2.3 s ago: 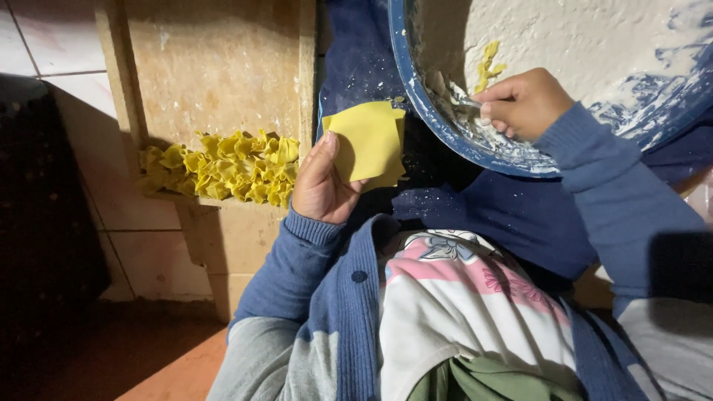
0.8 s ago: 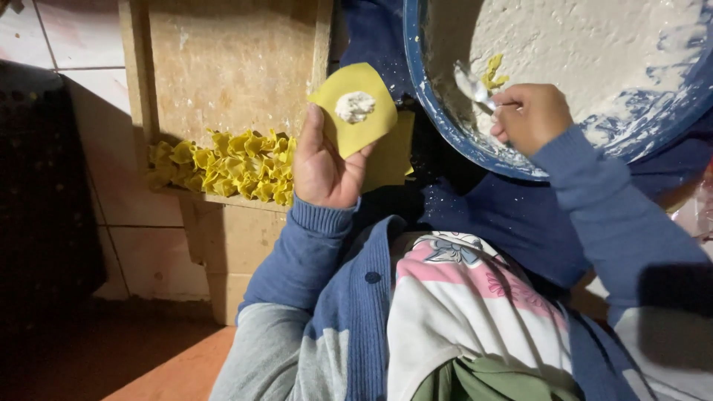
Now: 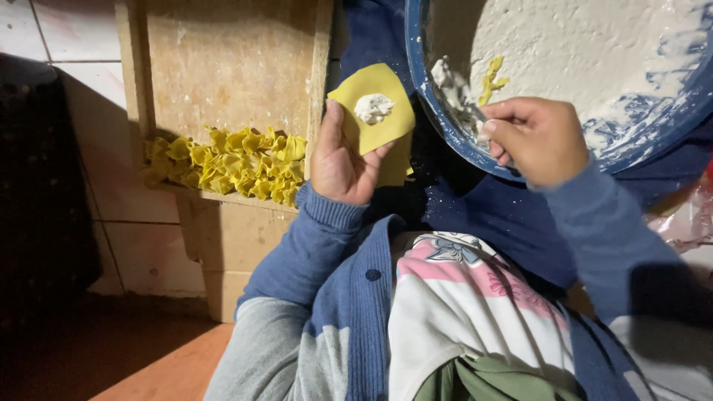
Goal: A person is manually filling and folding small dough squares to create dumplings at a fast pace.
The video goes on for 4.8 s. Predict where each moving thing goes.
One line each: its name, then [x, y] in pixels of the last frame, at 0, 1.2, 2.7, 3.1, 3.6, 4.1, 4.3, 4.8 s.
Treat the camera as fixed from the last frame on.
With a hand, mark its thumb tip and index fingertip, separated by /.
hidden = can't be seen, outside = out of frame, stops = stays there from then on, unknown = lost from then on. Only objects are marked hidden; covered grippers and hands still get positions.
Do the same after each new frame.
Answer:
metal fork: [470, 108] [451, 140] [534, 120] [542, 117] [533, 115] [528, 111] [536, 96] [507, 98]
yellow dough square: [372, 108] [405, 144] [488, 136] [484, 130] [486, 135] [489, 134] [455, 127] [189, 131]
left hand: [332, 103]/[364, 86] [376, 115]/[425, 120] [482, 139]/[480, 133] [481, 131]/[479, 125] [489, 138]/[483, 121] [487, 143]/[497, 110] [451, 132]/[449, 115] [187, 129]/[185, 136]
right hand: [488, 128]/[483, 109] [431, 129]/[440, 131] [489, 134]/[500, 122] [512, 131]/[504, 131] [476, 143]/[493, 125] [492, 134]/[496, 118] [504, 128]/[507, 109] [501, 119]/[514, 108]

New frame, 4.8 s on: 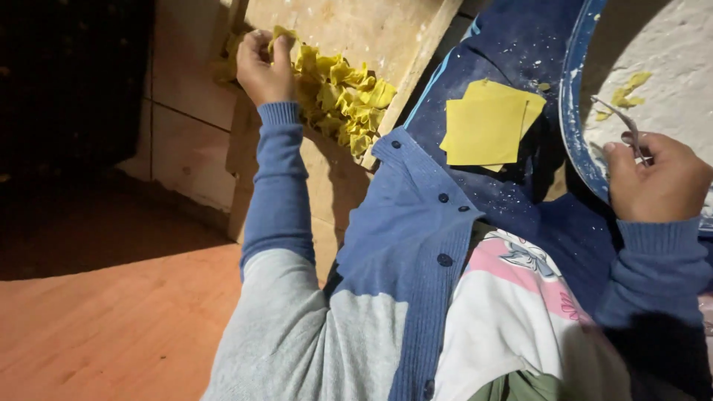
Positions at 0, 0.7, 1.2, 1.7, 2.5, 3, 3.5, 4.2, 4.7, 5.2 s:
metal fork: [629, 125] [644, 151] [634, 163] [619, 169] [608, 158] [598, 132] [638, 159] [634, 156] [609, 172] [677, 151]
yellow dough square: [485, 130] [485, 130] [498, 121] [510, 117] [443, 72] [570, 111] [564, 99] [569, 143] [579, 143] [599, 154]
left hand: [279, 38]/[274, 44] [466, 122]/[467, 120] [508, 156]/[508, 141] [478, 106]/[478, 115] [419, 59]/[441, 47] [541, 76]/[572, 85] [539, 61]/[571, 74] [566, 103]/[601, 114] [571, 151]/[575, 132] [575, 153]/[588, 137]
right hand: [612, 144]/[630, 138] [657, 169]/[656, 161] [658, 177]/[649, 186] [641, 166]/[635, 188] [626, 167]/[625, 163] [606, 152]/[614, 143] [626, 158]/[650, 143] [610, 131]/[609, 137] [598, 148]/[592, 140] [636, 158]/[630, 148]

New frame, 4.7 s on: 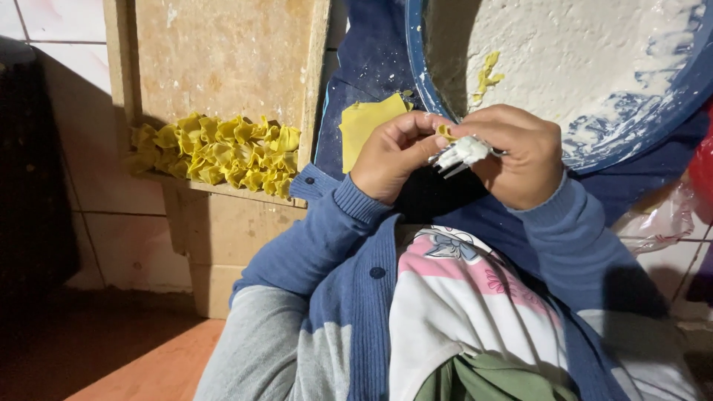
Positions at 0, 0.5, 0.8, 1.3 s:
metal fork: [474, 151] [520, 116] [517, 112] [479, 110]
yellow dough square: [444, 134] [461, 139] [464, 141] [465, 132]
right hand: [458, 134]/[448, 130] [492, 132]/[487, 124] [485, 129]/[483, 130] [474, 125]/[473, 124]

